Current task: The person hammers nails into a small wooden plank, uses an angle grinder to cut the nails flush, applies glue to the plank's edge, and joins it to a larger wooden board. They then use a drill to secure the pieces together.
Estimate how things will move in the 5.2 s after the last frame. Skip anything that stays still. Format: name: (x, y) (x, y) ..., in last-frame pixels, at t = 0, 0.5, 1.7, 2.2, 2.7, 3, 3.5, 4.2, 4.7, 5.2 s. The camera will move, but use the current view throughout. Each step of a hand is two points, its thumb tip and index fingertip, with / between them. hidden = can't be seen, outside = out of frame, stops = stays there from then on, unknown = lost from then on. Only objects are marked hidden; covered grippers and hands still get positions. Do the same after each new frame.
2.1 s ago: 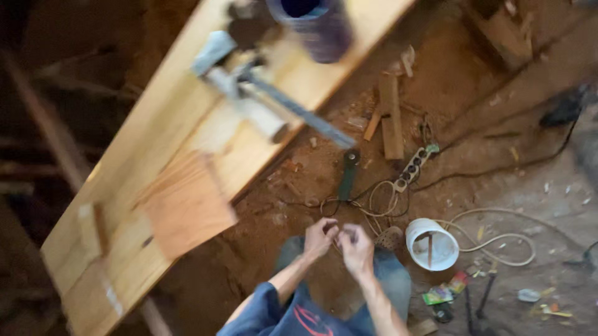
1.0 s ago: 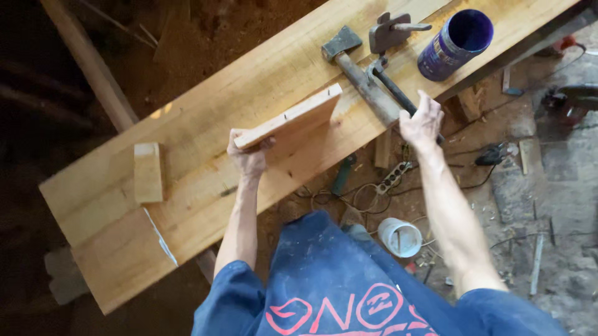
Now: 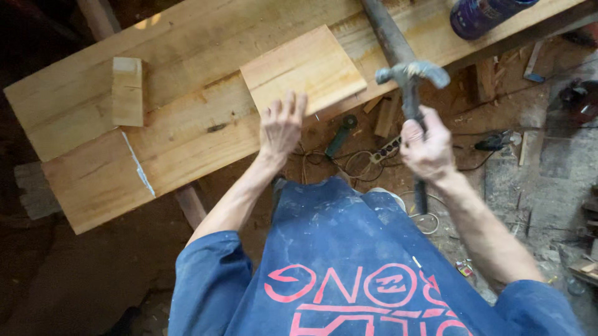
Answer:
small square wooden plank: (304, 75) (303, 78) (295, 46) (291, 44) (300, 57) (309, 79) (316, 73) (310, 78) stops
claw hammer with dark handle: (413, 123) (388, 147) (393, 124) (396, 53) (395, 81) (397, 125) (385, 158) (264, 104) (190, 99) (190, 99)
left hand: (292, 111)/(300, 93) (313, 97)/(306, 72) (264, 54)/(269, 25) (257, 55)/(271, 28) (268, 78)/(283, 52) (290, 123)/(304, 100) (318, 107)/(312, 81) (295, 171)/(298, 164) (303, 183)/(305, 178) (363, 226)/(361, 220)
right hand: (408, 124)/(407, 109) (388, 146)/(389, 135) (391, 120)/(390, 103) (387, 51)/(398, 13) (384, 75)/(393, 41) (394, 120)/(404, 93) (382, 160)/(396, 145) (264, 112)/(253, 86) (330, 142)/(333, 139) (369, 234)/(369, 233)

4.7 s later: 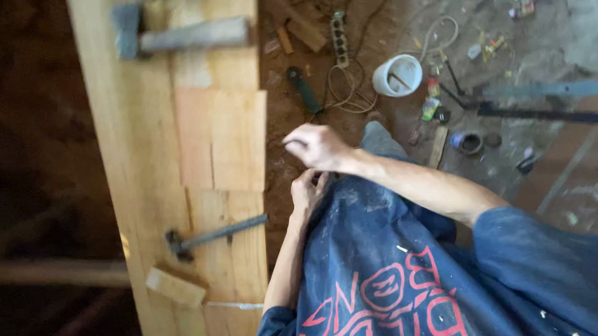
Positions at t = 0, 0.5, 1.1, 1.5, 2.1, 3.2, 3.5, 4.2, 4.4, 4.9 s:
small square wooden plank: (221, 140) (221, 140) hidden hidden hidden (210, 147) (193, 151) (170, 174) stops
wooden glue spreader stick: (401, 80) (401, 80) (394, 81) (395, 81) (393, 88) (278, 87) (263, 96) (182, 93) (185, 100) (177, 102)
left hand: (324, 176)/(321, 171) (402, 128)/(396, 125) (400, 100)/(391, 94) (396, 103)/(387, 91) (393, 107)/(384, 98) (266, 191)/(230, 182) (236, 193)/(220, 180) (169, 214)/(148, 215) (171, 213)/(151, 214) (174, 212)/(152, 212)
right hand: (290, 147)/(289, 142) (417, 119)/(416, 118) (394, 92)/(395, 87) (396, 89)/(396, 87) (391, 89)/(390, 91) (300, 101)/(286, 100) (287, 118)/(279, 112) (221, 104)/(198, 94) (223, 111)/(200, 105) (218, 121)/(191, 112)

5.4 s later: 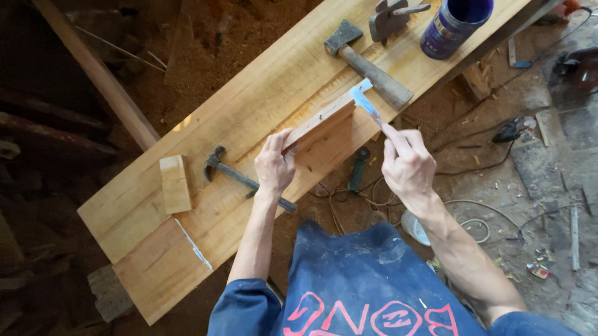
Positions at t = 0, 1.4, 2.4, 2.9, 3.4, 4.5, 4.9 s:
wooden glue spreader stick: (374, 114) (369, 109) (321, 132) (323, 146) (289, 168) (298, 161) (305, 168)
right hand: (387, 139)/(383, 124) (384, 134)/(382, 119) (334, 157)/(331, 139) (334, 175)/(331, 155) (305, 190)/(293, 171) (311, 181)/(304, 162) (312, 182)/(308, 172)

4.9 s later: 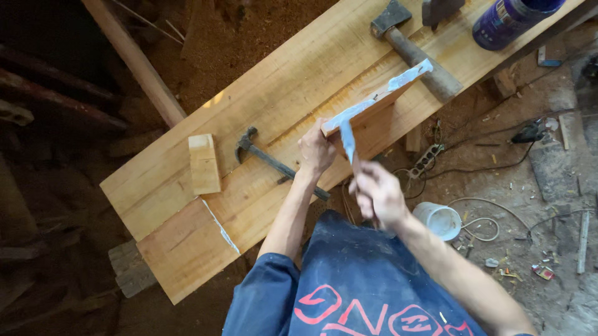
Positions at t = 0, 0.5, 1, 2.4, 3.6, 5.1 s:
small square wooden plank: (372, 110) (373, 111) (372, 111) (389, 130) (387, 127) (373, 113)
wooden glue spreader stick: (353, 157) (359, 142) (339, 154) (465, 116) (450, 116) (365, 166)
left hand: (337, 129)/(332, 121) (342, 131)/(332, 122) (342, 132)/(334, 126) (348, 154)/(349, 145) (345, 155)/(348, 144) (344, 143)/(336, 135)
right hand: (361, 172)/(354, 161) (369, 168)/(366, 147) (358, 173)/(350, 153) (466, 147)/(476, 130) (475, 137)/(472, 123) (383, 188)/(371, 164)

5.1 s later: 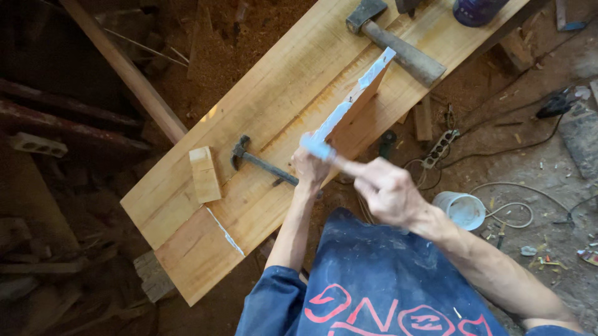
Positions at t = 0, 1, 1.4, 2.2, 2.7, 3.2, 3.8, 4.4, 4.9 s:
small square wooden plank: (353, 107) (434, 198) (446, 207) (453, 206) (565, 182) outside outside outside outside
wooden glue spreader stick: (336, 160) (500, 236) (470, 225) (506, 232) outside outside outside outside outside
left hand: (329, 140)/(321, 133) (417, 188)/(408, 189) (439, 199)/(430, 196) (442, 197)/(433, 196) (546, 173)/(533, 166) outside outside outside outside
right hand: (357, 179)/(341, 157) (500, 245)/(494, 242) (468, 226)/(465, 229) (506, 242)/(501, 237) outside outside outside outside outside

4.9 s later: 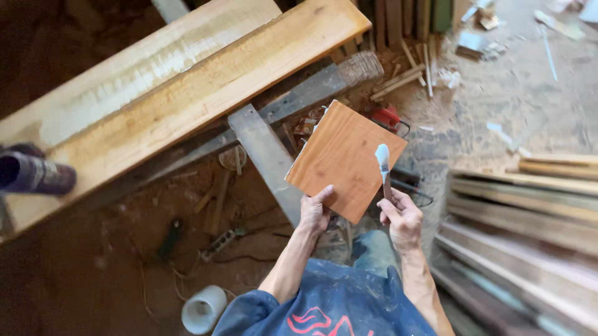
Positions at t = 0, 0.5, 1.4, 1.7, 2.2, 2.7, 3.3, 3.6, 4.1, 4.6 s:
small square wooden plank: (347, 161) (339, 126) (282, 120) (267, 127) (260, 175) (261, 197) (263, 208) (251, 217) (255, 227) (266, 230)
wooden glue spreader stick: (386, 178) (389, 107) (321, 65) (298, 60) (275, 111) (271, 133) (271, 127) (301, 128) (257, 158) (284, 143)
left hand: (331, 189)/(325, 180) (351, 157)/(341, 152) (280, 148)/(267, 149) (262, 161)/(253, 163) (254, 215)/(237, 221) (255, 236)/(243, 246) (255, 253)/(245, 251) (247, 264)/(230, 259) (254, 271)/(236, 271) (244, 279)/(234, 266)
right hand: (385, 202)/(386, 191) (398, 127)/(394, 121) (338, 73)/(331, 73) (319, 66)/(309, 67) (307, 120)/(291, 112) (302, 133)/(287, 130) (305, 131)/(290, 126) (328, 129)/(315, 126) (299, 154)/(281, 152) (305, 137)/(294, 145)

